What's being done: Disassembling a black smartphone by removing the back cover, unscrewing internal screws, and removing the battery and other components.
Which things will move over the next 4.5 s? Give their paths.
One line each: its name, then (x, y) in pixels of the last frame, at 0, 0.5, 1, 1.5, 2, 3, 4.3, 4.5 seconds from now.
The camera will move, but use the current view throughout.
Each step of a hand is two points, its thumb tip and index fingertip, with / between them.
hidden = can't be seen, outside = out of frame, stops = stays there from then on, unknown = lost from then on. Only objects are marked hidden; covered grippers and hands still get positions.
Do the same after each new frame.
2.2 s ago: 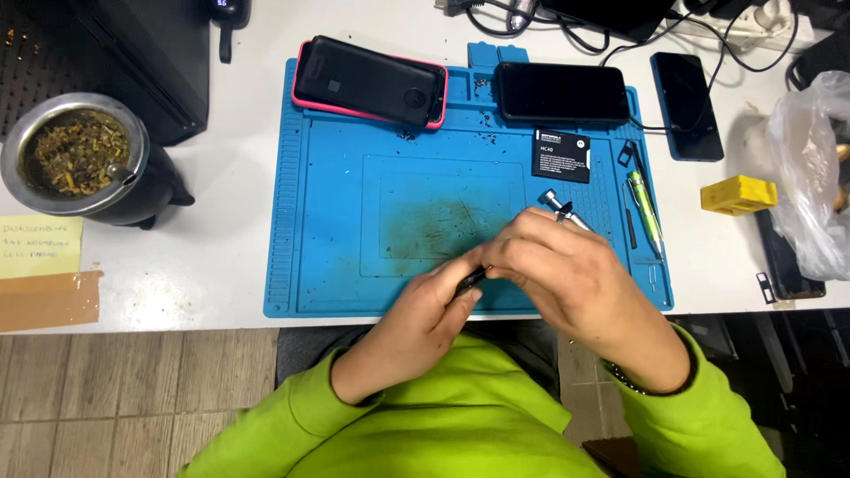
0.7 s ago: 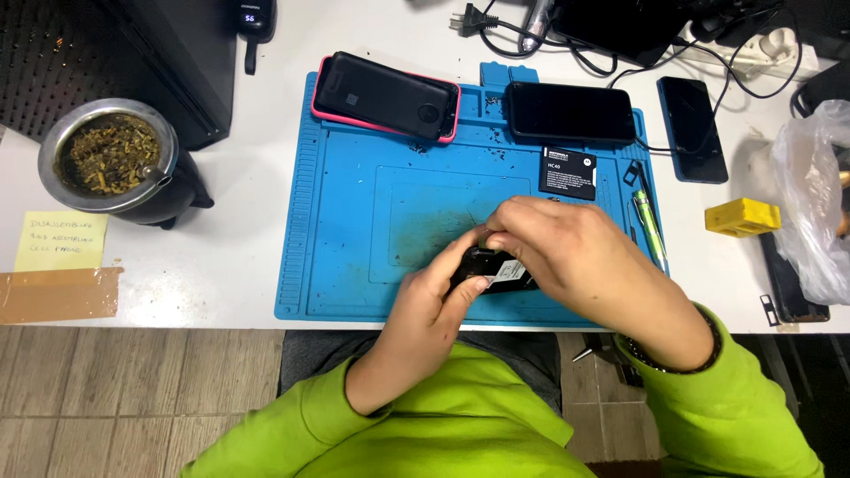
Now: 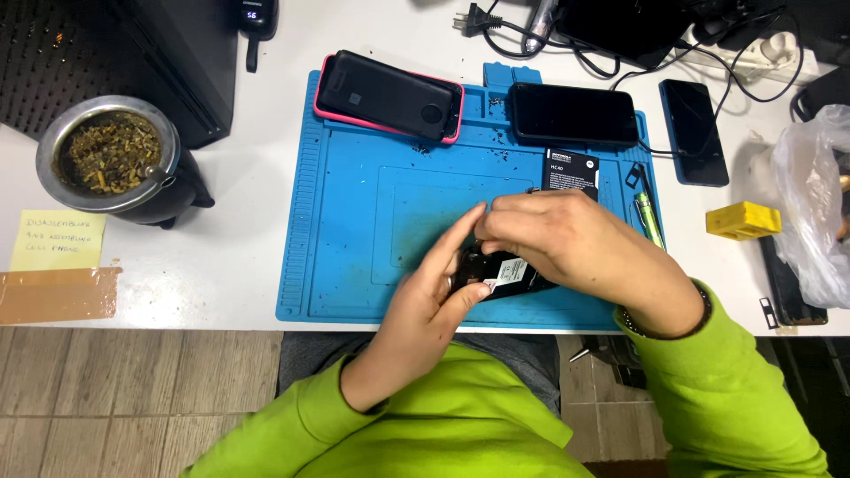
black smartphone with back cover removed: (505, 270) (507, 266) (491, 259) (510, 236) (512, 227) (578, 219) (524, 260) (518, 225)
gray pry pick: hidden (524, 246) (541, 261) (536, 253) (531, 248) (598, 249) (581, 221) (591, 255)
left hand: (489, 289)/(479, 208) (486, 278)/(487, 225) (456, 263)/(451, 208) (451, 234)/(470, 214) (426, 234)/(431, 225) (401, 194)/(401, 194) (486, 261)/(507, 248) (470, 246)/(487, 223)
right hand: (487, 242)/(499, 248) (518, 238)/(514, 229) (557, 255)/(554, 256) (540, 262)/(537, 255) (542, 247)/(537, 249) (613, 245)/(618, 243) (570, 238)/(566, 232) (613, 243)/(606, 246)

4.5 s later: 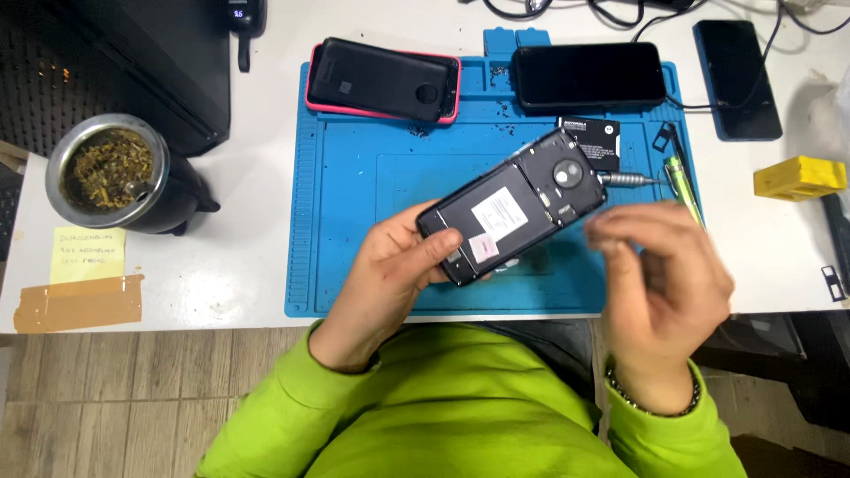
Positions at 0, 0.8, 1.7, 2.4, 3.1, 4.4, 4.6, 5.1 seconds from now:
black smartphone with back cover removed: (511, 207) (506, 207) (501, 210) (501, 214) (487, 198) (481, 201) (488, 209) (499, 228)
silver precision screwdriver: (627, 179) (627, 179) (627, 179) (627, 179) (627, 179) (603, 183) (651, 160) (538, 271)
gray pry pick: (592, 235) (497, 278) (484, 270) (483, 267) (582, 252) (603, 250) stops
left hand: (459, 234)/(481, 207) (468, 251)/(482, 208) (469, 247)/(473, 206) (474, 248)/(484, 214) (452, 242)/(454, 201) (426, 220)/(443, 196) (436, 229)/(455, 205) (464, 243)/(479, 209)
right hand: (616, 221)/(609, 224) (502, 286)/(505, 284) (493, 280)/(491, 282) (490, 263)/(495, 275) (592, 257)/(593, 227) (627, 189)/(611, 161) (648, 183)/(633, 155) (514, 283)/(595, 227)

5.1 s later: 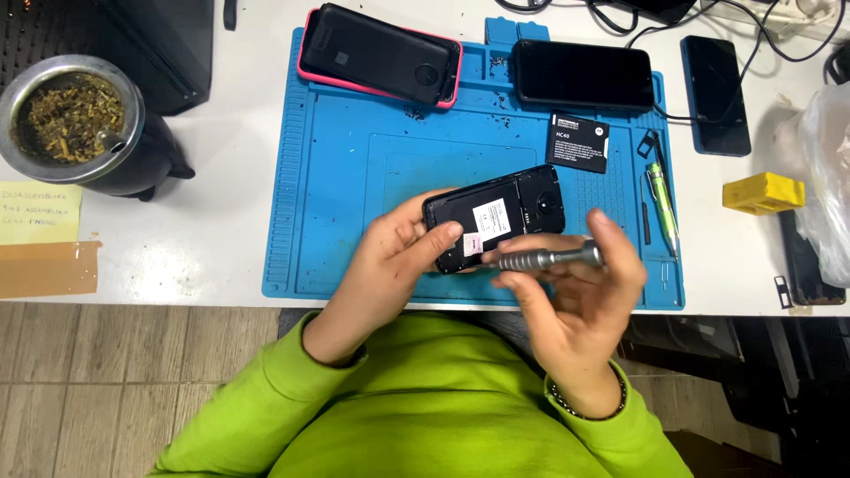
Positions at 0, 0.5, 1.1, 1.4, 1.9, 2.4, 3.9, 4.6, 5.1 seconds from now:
black smartphone with back cover removed: (494, 218) (486, 211) (472, 210) (474, 207) (479, 206) (468, 211) stops
silver precision screwdriver: (542, 259) (627, 247) (497, 215) (483, 217) (467, 227) (461, 223) (436, 228) (429, 228) (427, 230)
left hand: (459, 230)/(474, 197) (469, 229)/(431, 157) (436, 255)/(439, 184) (431, 257)/(437, 188) (418, 254)/(439, 191) (415, 247)/(439, 193) (416, 248)/(436, 193) (423, 254)/(436, 192) (418, 255)/(435, 194)
right hand: (509, 272)/(599, 220) (588, 250)/(711, 215) (475, 232)/(524, 167) (468, 236)/(509, 177) (467, 238)/(492, 188) (454, 239)/(487, 177) (430, 247)/(447, 188) (431, 245)/(445, 180) (431, 247)/(438, 190)

